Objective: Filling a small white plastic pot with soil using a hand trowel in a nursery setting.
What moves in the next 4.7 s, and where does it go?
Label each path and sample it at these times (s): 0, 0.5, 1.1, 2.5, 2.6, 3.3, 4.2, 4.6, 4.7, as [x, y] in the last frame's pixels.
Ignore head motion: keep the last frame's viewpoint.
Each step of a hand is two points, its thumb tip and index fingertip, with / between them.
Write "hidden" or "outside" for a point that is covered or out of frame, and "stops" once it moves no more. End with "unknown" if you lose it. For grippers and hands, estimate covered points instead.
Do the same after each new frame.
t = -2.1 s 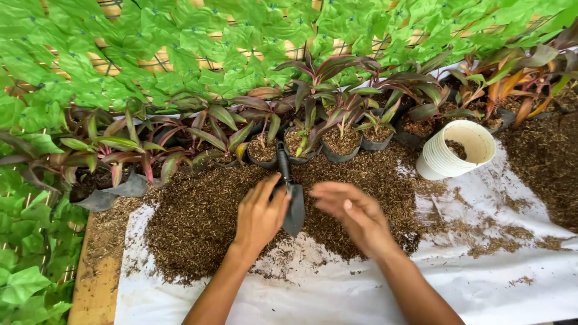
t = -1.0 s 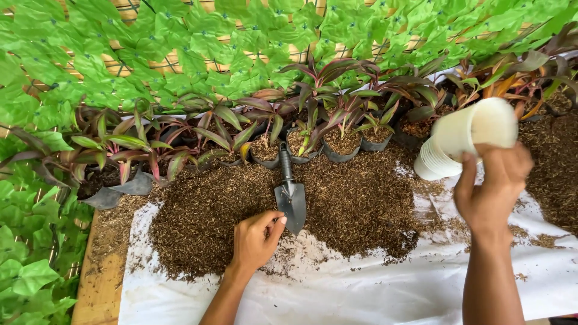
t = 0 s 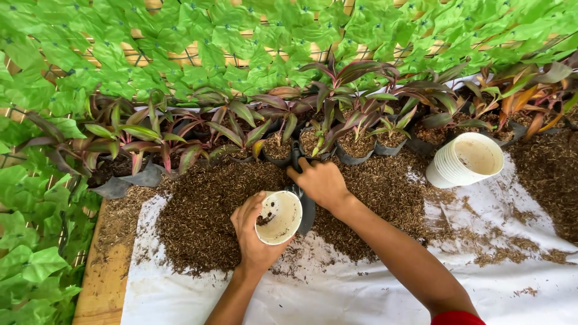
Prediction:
small white plastic pot: [277, 218] [268, 214] [291, 222] [263, 204] [258, 205] [257, 205] [269, 208] [310, 240] [318, 246]
black hand trowel: [301, 191] [311, 212] [339, 215] [306, 224] [315, 214] [354, 234] [329, 211] [326, 198] [332, 196]
left hand: [296, 225]/[259, 206] [292, 223]/[241, 200] [312, 240]/[277, 202] [284, 219]/[238, 190] [281, 218]/[234, 190] [280, 219]/[234, 191] [289, 225]/[248, 192] [314, 269]/[303, 213] [321, 276]/[314, 218]
right hand: [310, 177]/[293, 171] [330, 198]/[331, 194] [356, 224]/[365, 216] [313, 233]/[329, 230] [321, 219]/[335, 222] [366, 238]/[373, 235] [335, 214]/[343, 213] [332, 198]/[338, 198] [343, 196]/[344, 190]

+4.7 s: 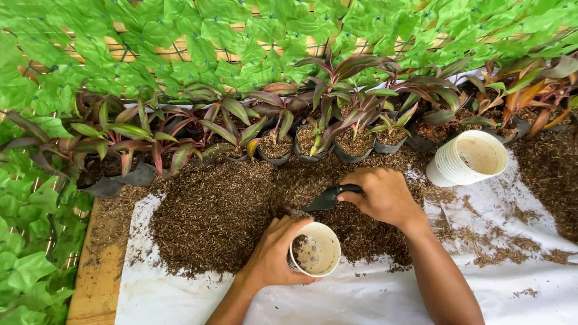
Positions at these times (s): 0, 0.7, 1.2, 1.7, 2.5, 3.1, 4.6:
small white plastic pot: [313, 249] [300, 219] stops
black hand trowel: [329, 197] [349, 202] [347, 201] [348, 199] [343, 202] [324, 205] [356, 198]
left hand: [317, 279]/[310, 220] [316, 242]/[281, 198] [315, 243]/[283, 199] [315, 242]/[283, 199] [316, 242]/[284, 199] [315, 241]/[284, 200] [316, 240]/[293, 191]
right hand: [340, 197]/[341, 190] [364, 203]/[366, 190] [360, 207]/[367, 193] [362, 207]/[370, 192] [355, 210]/[363, 195] [327, 217]/[334, 206] [370, 207]/[385, 196]

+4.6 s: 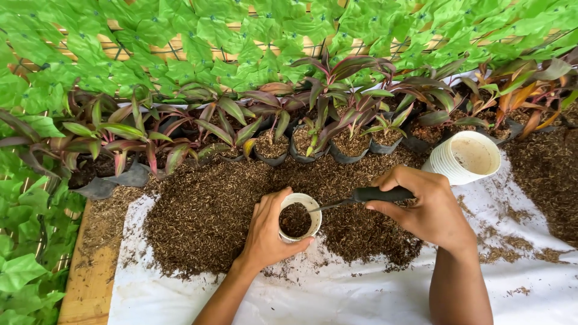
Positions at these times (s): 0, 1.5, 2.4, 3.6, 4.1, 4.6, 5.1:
black hand trowel: [352, 199] [344, 212] [320, 215] [305, 213] stops
right hand: [366, 208]/[382, 196] [365, 204]/[356, 208] [320, 230]/[325, 214] [310, 225]/[302, 217] [306, 227]/[299, 219] stops

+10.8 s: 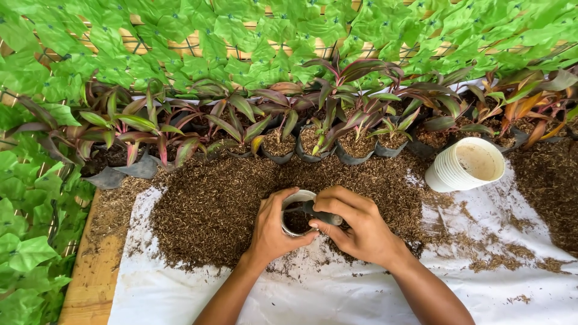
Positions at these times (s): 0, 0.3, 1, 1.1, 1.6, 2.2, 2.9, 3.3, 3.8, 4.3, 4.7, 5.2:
black hand trowel: [311, 209] [310, 208] [314, 216] [313, 216] [315, 214] [311, 224] [310, 208] [314, 207] [309, 206] stops
right hand: [313, 219]/[308, 211] [312, 220]/[306, 213] [316, 230]/[321, 209] [314, 229]/[317, 212] [318, 230]/[319, 215] [325, 220]/[310, 216] [317, 232]/[318, 223] [310, 226]/[323, 216] [311, 224]/[308, 220] [316, 224]/[303, 220] [318, 225]/[316, 221] [317, 224]/[315, 220]

